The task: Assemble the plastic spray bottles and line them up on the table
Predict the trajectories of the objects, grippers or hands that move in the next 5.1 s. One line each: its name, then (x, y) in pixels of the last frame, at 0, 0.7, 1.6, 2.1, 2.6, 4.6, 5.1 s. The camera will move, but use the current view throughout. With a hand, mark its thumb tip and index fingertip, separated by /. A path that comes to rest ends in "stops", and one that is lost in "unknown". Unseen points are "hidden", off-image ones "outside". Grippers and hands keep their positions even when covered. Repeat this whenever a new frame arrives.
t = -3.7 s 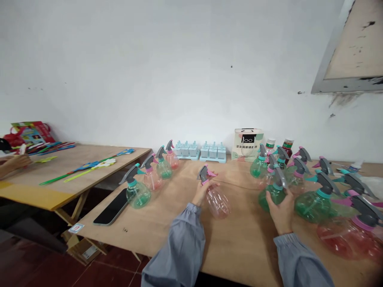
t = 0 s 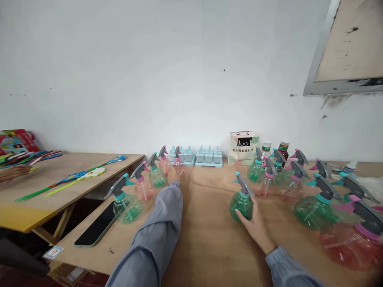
green spray bottle: (242, 203) (240, 204) (219, 208) (216, 210) hidden (208, 221) (211, 216)
pink spray bottle: (266, 183) (266, 183) (266, 183) (267, 183) (258, 195) (245, 206) (245, 204)
left hand: (183, 171)/(174, 164) (182, 166)/(173, 161) (221, 203)/(209, 181) (215, 199)/(207, 182) unknown
right hand: (237, 208)/(247, 195) (237, 209)/(245, 196) (244, 202)/(253, 188) (256, 186)/(275, 179) (249, 197)/(266, 185) (241, 206)/(249, 197) (241, 206)/(248, 196)

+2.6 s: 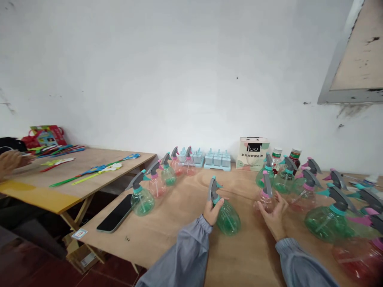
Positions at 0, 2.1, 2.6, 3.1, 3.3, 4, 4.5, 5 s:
green spray bottle: hidden (217, 221) (220, 217) (220, 217) (220, 216) (221, 219) (221, 217) (186, 190)
pink spray bottle: (267, 200) (254, 210) stops
right hand: (257, 201)/(275, 191) (249, 209)/(257, 202) stops

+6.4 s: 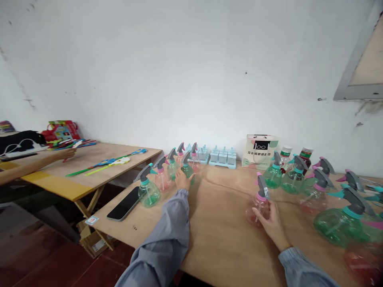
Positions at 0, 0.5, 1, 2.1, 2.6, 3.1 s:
pink spray bottle: (259, 206) (257, 206) (255, 206) (224, 209) (224, 210) hidden
green spray bottle: (273, 174) (273, 174) (273, 174) (272, 174) (262, 205) (262, 205)
left hand: (193, 172)/(182, 167) (194, 170)/(183, 165) (193, 168)/(188, 161) (231, 200)/(227, 179) (224, 190)/(224, 187) unknown
right hand: (254, 208)/(262, 200) (251, 210)/(261, 199) (250, 211)/(258, 198) (265, 170)/(279, 167) (256, 200)/(266, 192) (256, 205)/(265, 200)

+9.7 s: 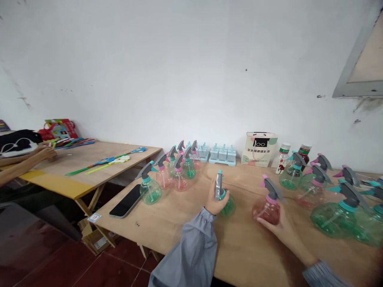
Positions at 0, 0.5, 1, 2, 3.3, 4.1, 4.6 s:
green spray bottle: (224, 199) (223, 196) (229, 221) (230, 217) (234, 213) (231, 218) hidden
left hand: (230, 191)/(223, 177) (232, 195)/(224, 178) (228, 189)/(236, 188) (223, 188)/(228, 184) (226, 185)/(228, 183) (222, 185)/(226, 186) unknown

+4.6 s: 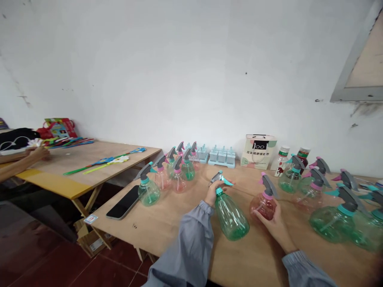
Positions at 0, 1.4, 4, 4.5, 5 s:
green spray bottle: hidden (233, 218) (169, 194) stops
pink spray bottle: (264, 203) (265, 205) (236, 211) (234, 211) (230, 213)
green spray bottle: (335, 219) (335, 219) (335, 219) (303, 211) (281, 206)
right hand: (256, 210)/(268, 197) (255, 211)/(269, 197) (261, 222)/(269, 202) unknown

